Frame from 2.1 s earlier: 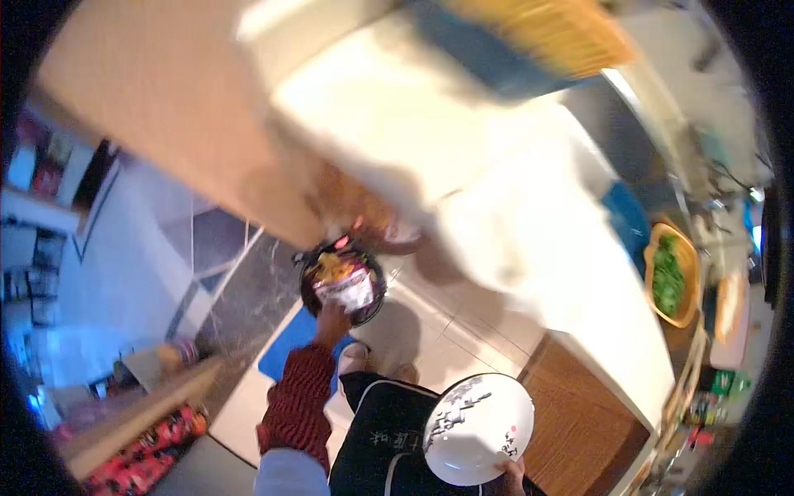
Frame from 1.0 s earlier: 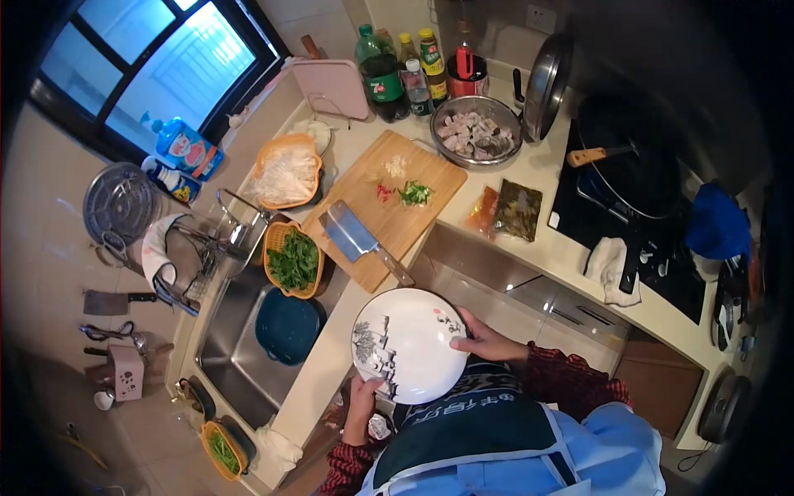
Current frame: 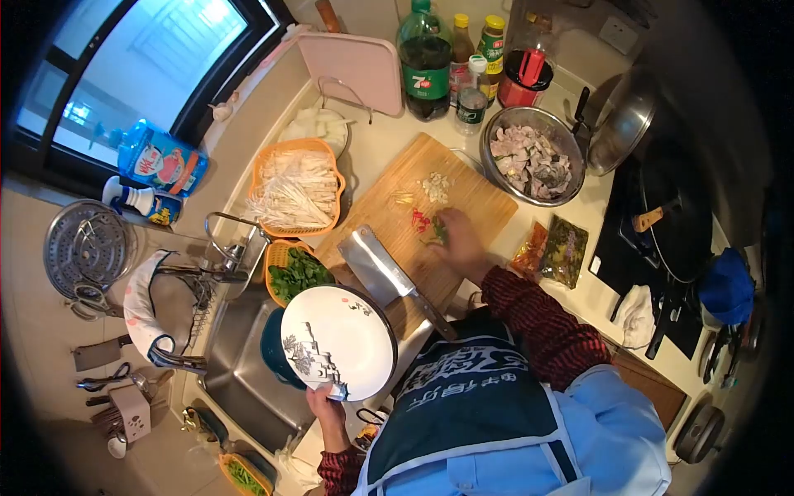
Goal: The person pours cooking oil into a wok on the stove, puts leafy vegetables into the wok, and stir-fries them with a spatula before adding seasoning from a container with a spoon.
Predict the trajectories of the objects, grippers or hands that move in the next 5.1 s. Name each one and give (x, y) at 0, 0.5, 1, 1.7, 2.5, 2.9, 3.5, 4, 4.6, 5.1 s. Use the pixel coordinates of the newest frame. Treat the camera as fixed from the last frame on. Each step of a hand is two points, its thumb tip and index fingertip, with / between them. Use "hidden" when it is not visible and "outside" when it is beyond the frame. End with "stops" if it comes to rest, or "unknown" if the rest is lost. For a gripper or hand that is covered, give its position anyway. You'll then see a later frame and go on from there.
white plate with ink painting pattern: (339, 343) (345, 328) (337, 325) (350, 320) (346, 329) (343, 328) (352, 329) (348, 344) (332, 362) (340, 409)
chopped red chili pieces: (421, 221) (421, 221) (421, 221) (421, 221) (421, 221) (421, 221) (411, 219) (360, 201) (372, 197) (312, 310)
chopped green onion: (439, 229) (427, 244) (409, 238) (382, 229) stops
left hand: (327, 387)/(319, 366) (326, 368)/(319, 348) (315, 360)/(310, 343) (324, 357)/(320, 340) (318, 366)/(313, 346) (317, 364)/(311, 346) (324, 366)/(318, 347) (321, 384)/(317, 366) (310, 401)/(305, 385) (338, 453)/(327, 440)
right hand: (435, 247)/(443, 213) (420, 250)/(426, 229) (379, 241)/(377, 230) (375, 203)/(374, 205) (360, 187)/(358, 183) (405, 209)/(396, 201) (400, 221)/(402, 219) (356, 222)/(353, 216) (359, 212)/(355, 206) (290, 358)/(282, 356)

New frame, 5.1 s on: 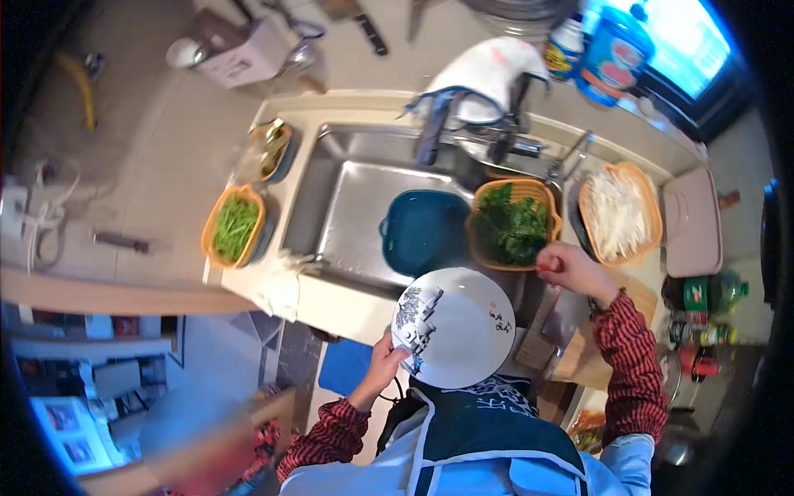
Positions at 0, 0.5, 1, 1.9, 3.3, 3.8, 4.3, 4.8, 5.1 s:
white plate with ink painting pattern: (453, 327) (386, 373) (450, 354) (606, 381) (612, 355) stops
orange plastic colander: (514, 224) (514, 224) (514, 224) (514, 224) (514, 224) (514, 216) (510, 216) (497, 237) (554, 268)
leafy green vegetables: (514, 227) (514, 227) (514, 227) (514, 227) (514, 227) (514, 217) (509, 217) (494, 236) (548, 264)
chopped red chili pieces: (546, 262) (218, 233) hidden hidden hidden hidden hidden hidden hidden
chopped garlic: (626, 317) (626, 317) (626, 317) (626, 317) hidden (629, 307) (632, 299) (644, 306) (610, 275)
left hand: (406, 353)/(411, 332) (360, 413)/(354, 395) (412, 383)/(414, 364) (625, 316)/(621, 313) (253, 202)/(249, 190) (494, 254)/(491, 258) (488, 242)/(490, 241) (456, 264)/(459, 255) (509, 290)/(513, 282)
right hand: (545, 277)/(545, 268) (219, 221)/(219, 224) (489, 285)/(481, 287) (603, 417)/(613, 407) (589, 399)/(587, 396) (634, 300)/(639, 303) (633, 296)/(636, 292) (654, 296)/(653, 295) (633, 282)/(632, 275)

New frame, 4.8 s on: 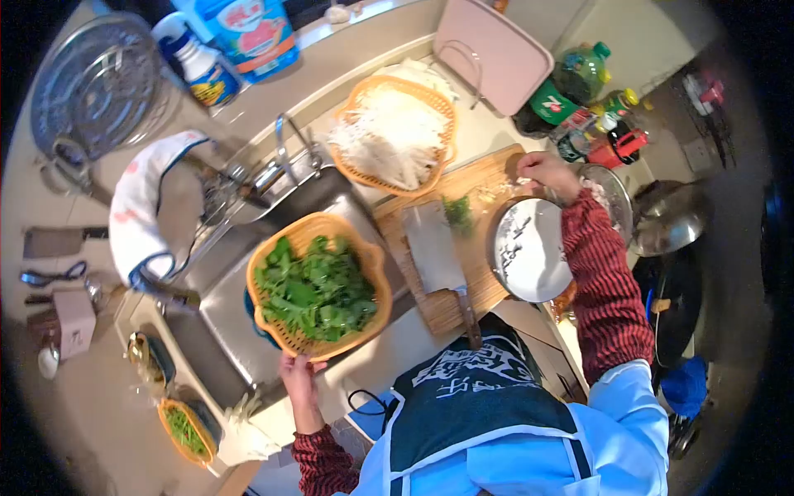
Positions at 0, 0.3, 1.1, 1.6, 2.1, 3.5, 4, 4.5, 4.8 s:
orange plastic colander: (319, 288) (379, 272) (428, 246) (373, 266) (362, 250) (432, 255) stops
leafy green vegetables: (316, 289) (370, 275) (418, 255) (370, 266) (365, 250) (432, 261) stops
metal spatula with wooden handle: (666, 304) (666, 304) (666, 304) (666, 304) (666, 304) (672, 304) (680, 294) (693, 361) (668, 399)
chopped garlic: (524, 179) (429, 250) (427, 270) (370, 282) (387, 268) (458, 287) (511, 299) hidden hidden
left hand: (305, 352)/(301, 343) (348, 353)/(345, 342) (398, 332)/(397, 318) (360, 351)/(356, 341) (380, 346)/(371, 332) (446, 338)/(444, 332) (482, 362)/(484, 363) (648, 393)/(644, 396) (659, 405)/(656, 405)
right hand: (520, 172)/(519, 171) (444, 264)/(437, 253) (446, 270)/(440, 261) (514, 181)/(517, 181) (524, 169)/(523, 169) (661, 335)/(675, 314) (684, 309)/(689, 307) (706, 413)/(707, 409) (666, 463)/(668, 455)

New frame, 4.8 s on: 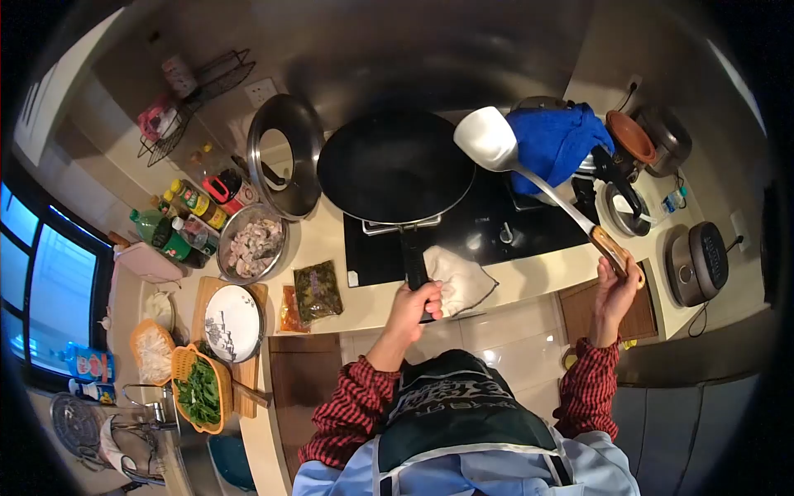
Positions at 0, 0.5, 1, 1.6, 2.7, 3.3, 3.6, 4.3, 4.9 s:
metal spatula with wooden handle: (552, 196) (574, 215) (582, 215) (573, 284) outside outside (367, 447) (395, 292) (463, 238)
white dishcloth with dark trim: (457, 280) (457, 280) (457, 280) (457, 280) (457, 280) (457, 280) (457, 280) (459, 302) (485, 311)
left hand: (440, 283)/(431, 292) (420, 327)/(414, 320) (417, 301)/(415, 295) (432, 310)/(433, 308) outside outside outside (499, 364)/(486, 350) (539, 339)/(530, 316)
right hand: (633, 260)/(623, 248) (654, 276)/(643, 265) (659, 280)/(650, 269) (638, 365)/(631, 351) outside outside (514, 485)/(518, 482) (490, 297)/(480, 289) (532, 310)/(526, 288)

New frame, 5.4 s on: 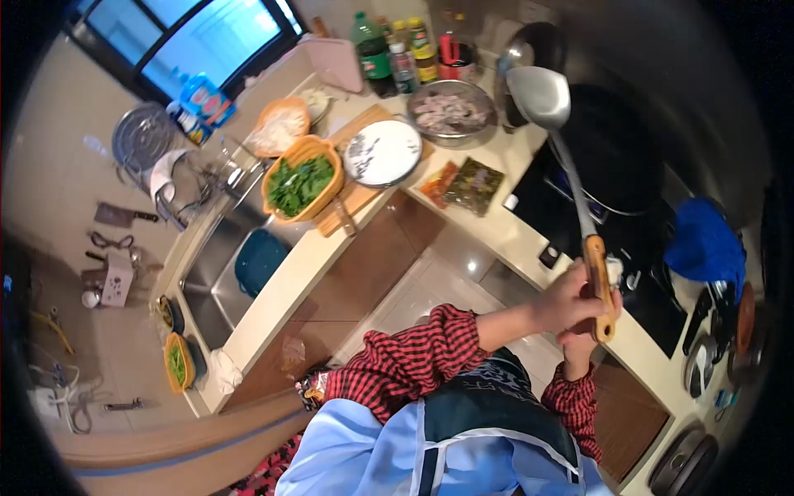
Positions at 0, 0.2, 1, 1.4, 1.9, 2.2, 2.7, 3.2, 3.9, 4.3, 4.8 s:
orange plastic colander: (303, 180) (303, 180) (294, 176) (323, 90) (575, 70) (627, 82) (625, 43) (640, 53) (551, 15) (228, 168) (136, 357)
leafy green vegetables: (300, 184) (300, 184) (290, 179) (319, 92) (570, 70) (617, 122) (609, 120) (607, 134) (606, 132) (573, 161) (573, 161)
metal spatula with wooden handle: (576, 192) (523, 148) (559, 157) (643, 167) (685, 165) (683, 142) (634, 144) (659, 134) (644, 145) hidden hidden
white dishcloth with dark trim: (615, 275) (610, 275) (589, 275) stops
chopped garlic: hidden hidden (284, 169) (308, 78) (598, 69) hidden hidden hidden hidden hidden hidden
left hand: (601, 308)/(605, 270) (552, 265)/(544, 221) (253, 187)/(262, 186) (257, 100)/(269, 96) (559, 38)/(558, 44) (611, 70)/(612, 68) (604, 20)/(605, 18) (603, 47)/(606, 43) (510, 14)/(511, 16) (213, 225)/(217, 218) (156, 383)/(155, 379)
right hand: (556, 343)/(615, 290) (554, 292)/(576, 247) (619, 272)/(621, 245) (676, 265)/(681, 246) (720, 212)/(717, 206) (690, 177)/(698, 164) (635, 189)/(633, 169) (654, 169)/(657, 144) (645, 177)/(648, 157) (618, 216)/(620, 199) (546, 179)/(563, 173)

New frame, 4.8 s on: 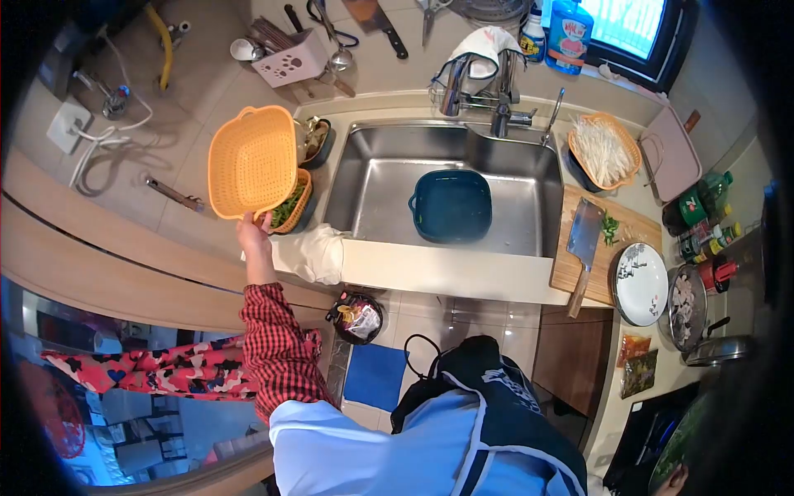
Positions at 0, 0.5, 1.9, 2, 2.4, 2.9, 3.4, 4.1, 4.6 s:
orange plastic colander: (253, 162) (409, 185) hidden hidden hidden hidden hidden (619, 309) (619, 309)
leafy green vegetables: (682, 449) (682, 449) hidden hidden hidden (701, 428) hidden (707, 426) (711, 435)
black wok with long handle: (689, 449) (689, 449) (689, 449) (689, 449) (700, 430) stops
left hand: (248, 212)/(252, 207) (373, 217)/(371, 215) unknown
right hand: (683, 462)/(685, 465) (668, 473)/(679, 464) unknown

